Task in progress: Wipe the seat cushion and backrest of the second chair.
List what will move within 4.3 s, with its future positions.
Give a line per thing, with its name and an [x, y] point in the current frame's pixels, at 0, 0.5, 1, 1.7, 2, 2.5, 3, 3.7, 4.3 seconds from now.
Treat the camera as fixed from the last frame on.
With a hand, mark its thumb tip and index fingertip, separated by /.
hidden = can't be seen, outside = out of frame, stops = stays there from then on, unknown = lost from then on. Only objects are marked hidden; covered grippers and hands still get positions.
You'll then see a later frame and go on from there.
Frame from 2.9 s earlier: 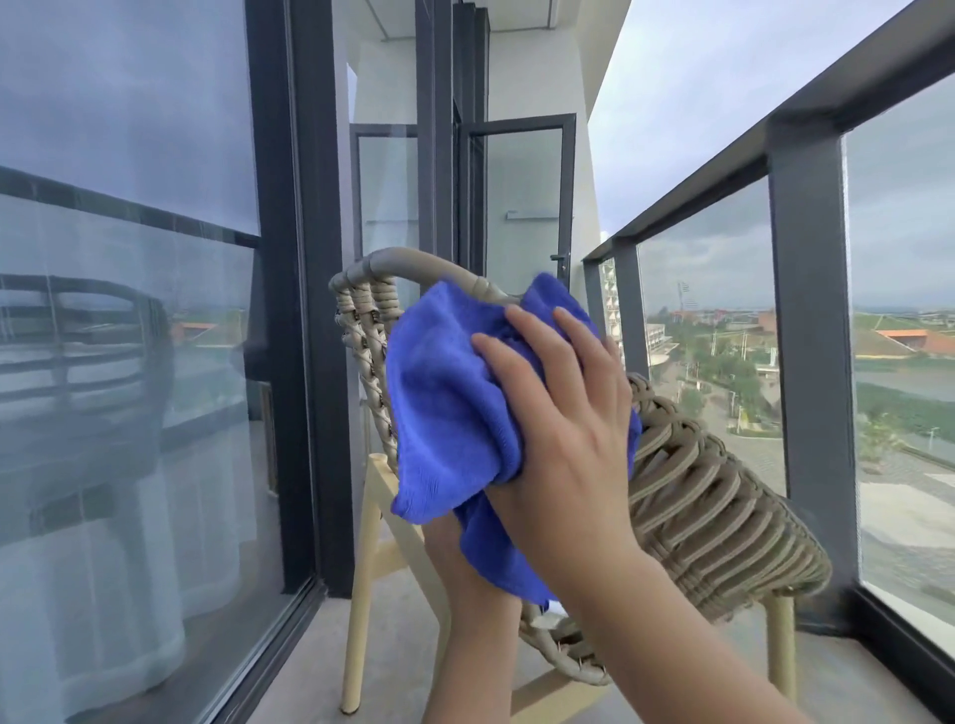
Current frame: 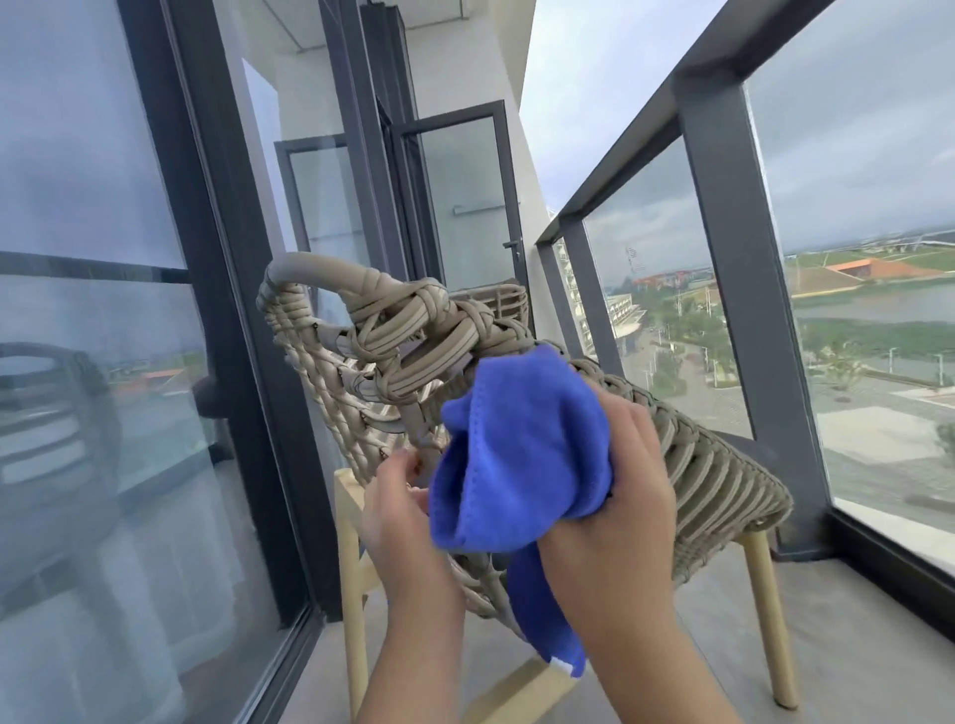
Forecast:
blue microfiber cloth: [522, 455] [574, 447] [524, 504] [543, 499] [507, 539] [697, 427] [594, 541] [595, 591] [705, 473]
left hand: [403, 475]/[414, 501] [411, 450]/[429, 452] [411, 454]/[425, 464] [420, 455]/[438, 456] [418, 457]/[438, 468] [412, 452]/[439, 460] [414, 453]/[436, 457] [467, 476]/[418, 451] [516, 477]/[418, 456]
right hand: [526, 463]/[549, 397] [558, 457]/[589, 413] [523, 495]/[542, 454] [543, 507]/[563, 478] [515, 550]/[524, 511] [674, 426]/[698, 421] [561, 547]/[606, 521] [573, 583]/[609, 553] [685, 481]/[723, 461]

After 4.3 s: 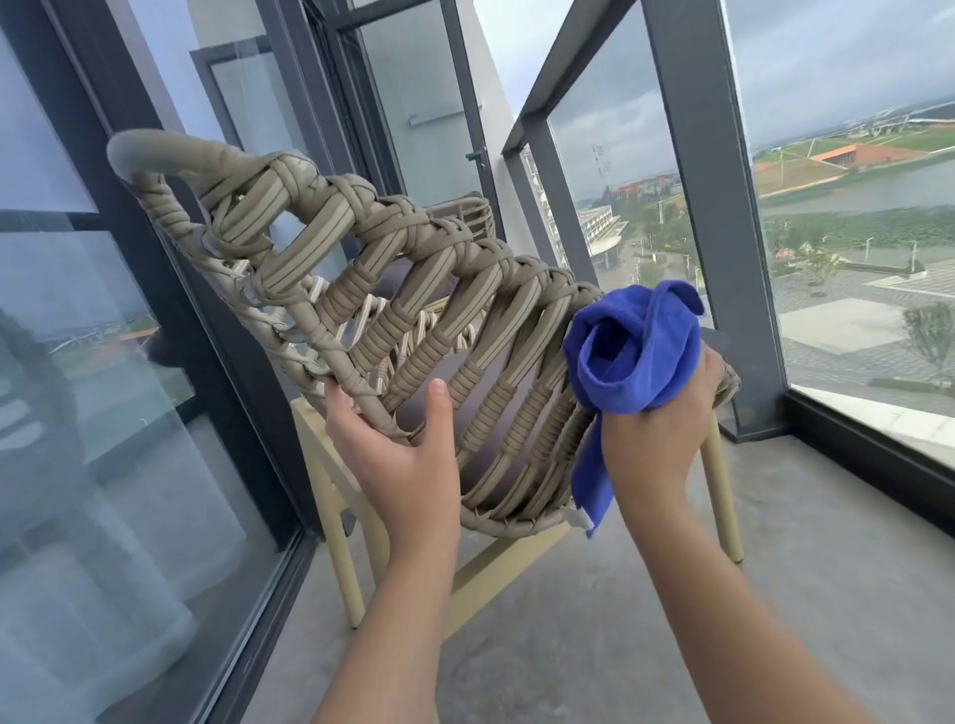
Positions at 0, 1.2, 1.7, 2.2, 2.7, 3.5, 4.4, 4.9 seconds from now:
blue microfiber cloth: [631, 354] [676, 365] [600, 450] [551, 527] [704, 371] [675, 461] [702, 404] [717, 416]
left hand: [435, 378]/[333, 368] [423, 393]/[329, 379] [421, 392]/[326, 378] [420, 397]/[331, 382] [494, 483]/[411, 407] [674, 322]/[626, 316] [686, 321]/[622, 325] [681, 332]/[629, 317]
right hand: [612, 365]/[647, 339] [660, 365]/[685, 346] [570, 451]/[592, 426] [536, 522]/[554, 510] [688, 368]/[707, 372] [649, 457]/[653, 463] [666, 385]/[663, 390] [687, 406]/[689, 415]

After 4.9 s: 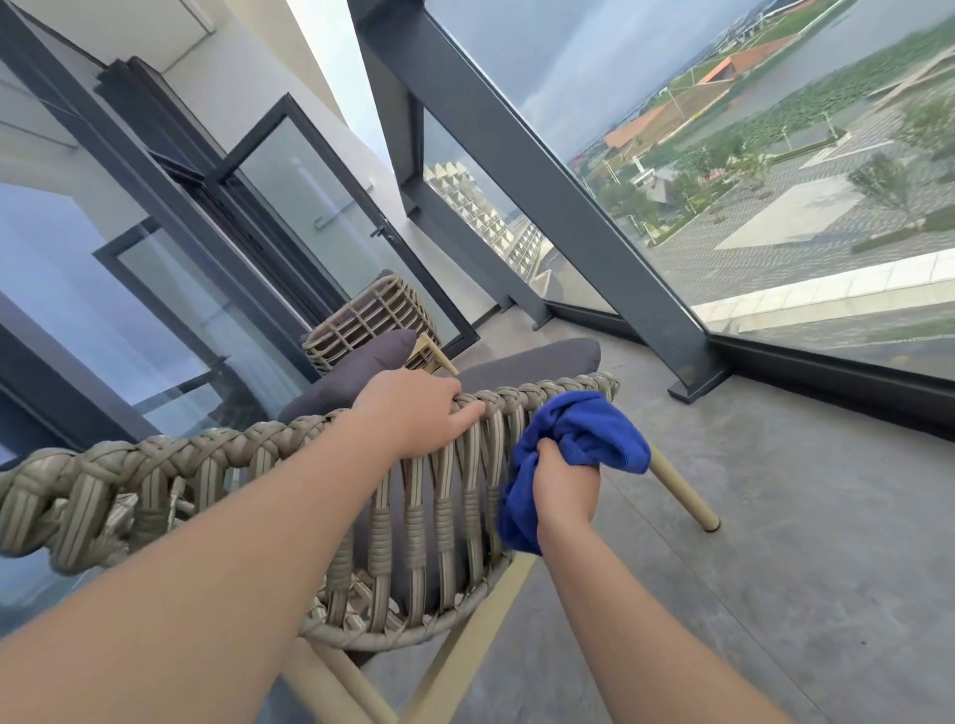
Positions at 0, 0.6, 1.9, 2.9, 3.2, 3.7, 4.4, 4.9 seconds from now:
blue microfiber cloth: [571, 442] [524, 552] [586, 453] [624, 443] [623, 425] [620, 368] [601, 417] [611, 335]
left hand: [487, 398]/[458, 392] [485, 392]/[440, 402] [482, 382]/[445, 399] [554, 383]/[511, 393] [554, 381]/[508, 396] [553, 375]/[509, 388] stops
right hand: [545, 443]/[547, 452] [493, 543]/[496, 551] [561, 448]/[567, 452] [618, 423]/[621, 432] [601, 426]/[614, 417] [608, 375]/[621, 357] [572, 421]/[595, 413] [574, 352]/[587, 332]

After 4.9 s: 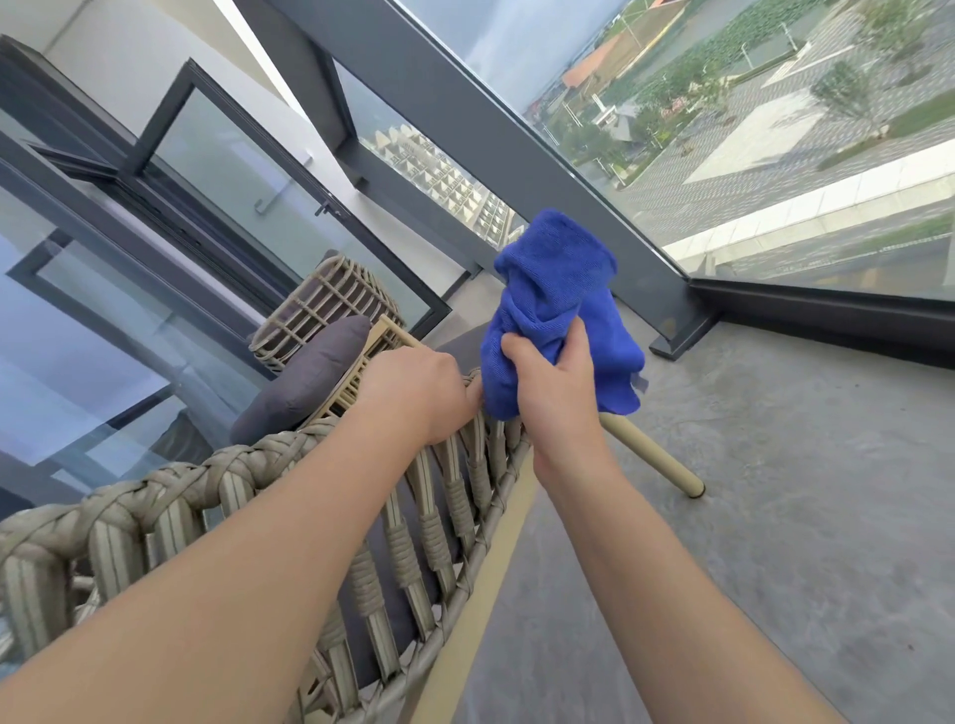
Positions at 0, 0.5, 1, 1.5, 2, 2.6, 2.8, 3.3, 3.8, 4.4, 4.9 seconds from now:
blue microfiber cloth: [557, 311] [551, 454] [555, 412] [593, 419] [545, 480] [544, 390] [556, 390] [540, 489] [541, 419] [536, 534] [511, 478]
left hand: [484, 368]/[438, 390] [486, 364]/[434, 390] [487, 363]/[435, 392] [490, 364]/[436, 393] [484, 364]/[433, 384] [486, 363]/[436, 380] [488, 362]/[438, 378] [484, 361]/[435, 370] [481, 359]/[435, 374] [479, 356]/[437, 367] [476, 353]/[438, 360]
right hand: [509, 341]/[523, 312] [515, 457]/[536, 439] [511, 405]/[529, 387] [555, 413]/[561, 404] [501, 478]/[525, 459] [495, 389]/[506, 364] [514, 395]/[527, 372] [495, 482]/[522, 464] [491, 406]/[515, 389] [485, 524]/[498, 521] [486, 464]/[488, 455]

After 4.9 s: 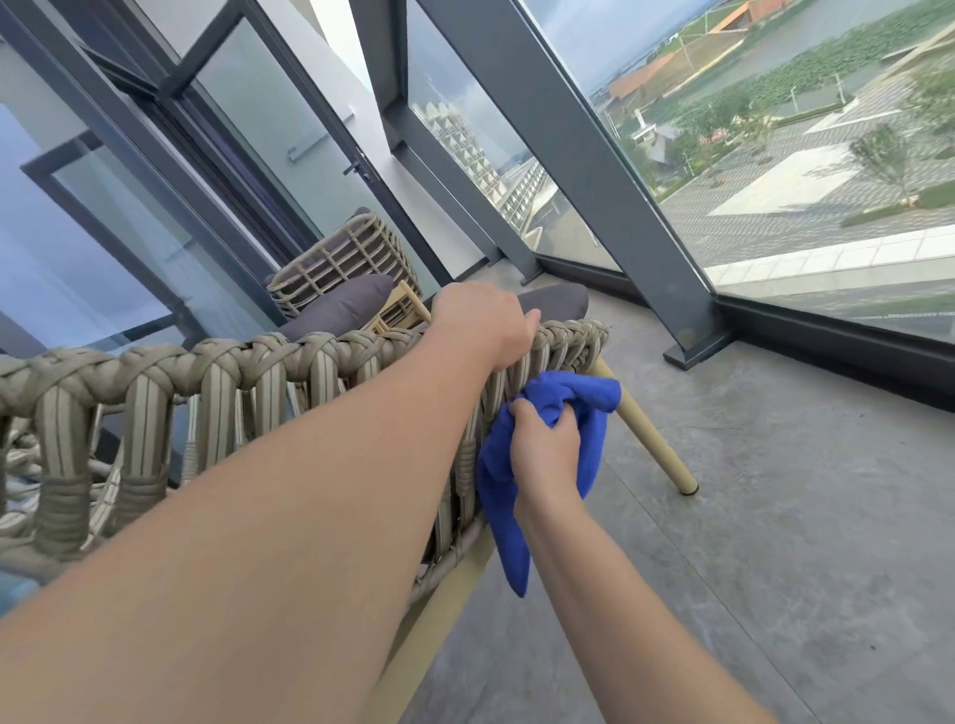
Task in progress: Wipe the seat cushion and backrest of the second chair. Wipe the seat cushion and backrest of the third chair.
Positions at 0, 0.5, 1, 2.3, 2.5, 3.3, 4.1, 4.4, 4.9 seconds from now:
blue microfiber cloth: [546, 425] [564, 362] [433, 254] hidden hidden hidden outside outside outside
left hand: [535, 305]/[492, 309] [543, 299]/[495, 311] [361, 168]/[417, 229] unknown
right hand: [526, 409]/[528, 402] [535, 348]/[536, 322] [420, 245]/[417, 235] unknown

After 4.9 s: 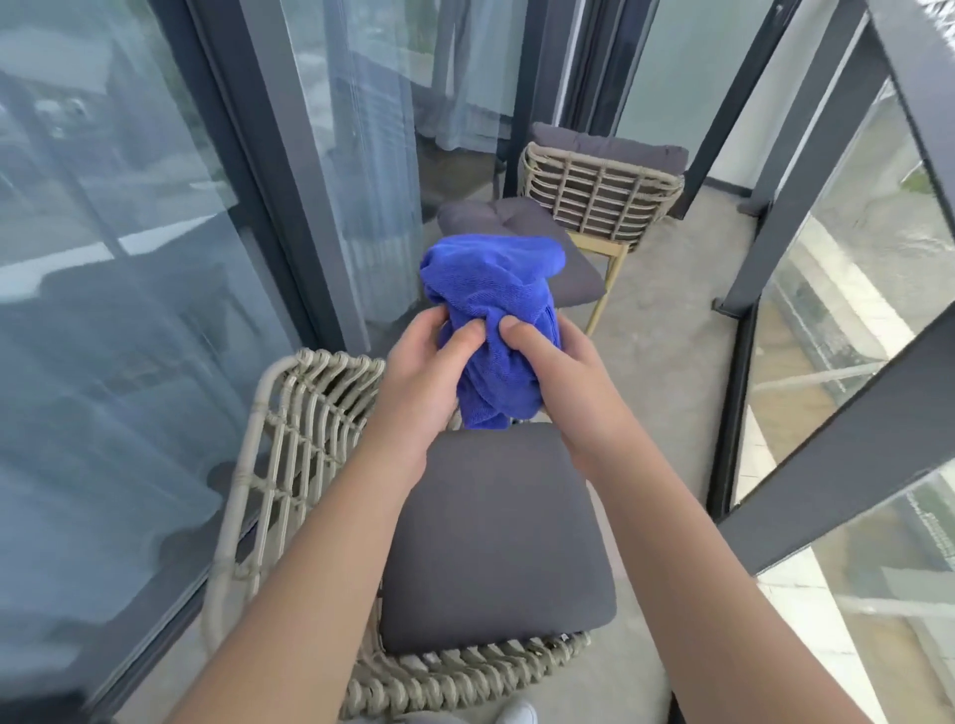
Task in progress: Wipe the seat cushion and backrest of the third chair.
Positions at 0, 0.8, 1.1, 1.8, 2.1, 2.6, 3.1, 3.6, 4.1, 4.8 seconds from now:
blue microfiber cloth: [492, 316] [498, 243] [494, 246] [481, 177] [471, 149] [468, 122] [477, 149] [496, 165] [512, 134] [494, 93]
left hand: [482, 320]/[489, 310] [483, 247]/[488, 234] [496, 252]/[481, 240] [466, 176]/[458, 160] [459, 153]/[453, 131] [460, 125]/[447, 105] [485, 147]/[473, 147] [507, 151]/[481, 164] [524, 128]/[501, 129] [502, 100]/[488, 86]
right hand: [503, 325]/[497, 318] [506, 248]/[499, 241] [508, 243]/[491, 241] [492, 176]/[473, 174] [483, 150]/[462, 149] [484, 120]/[464, 123] [497, 150]/[477, 148] [519, 176]/[503, 168] [532, 141]/[517, 134] [510, 107]/[499, 107]

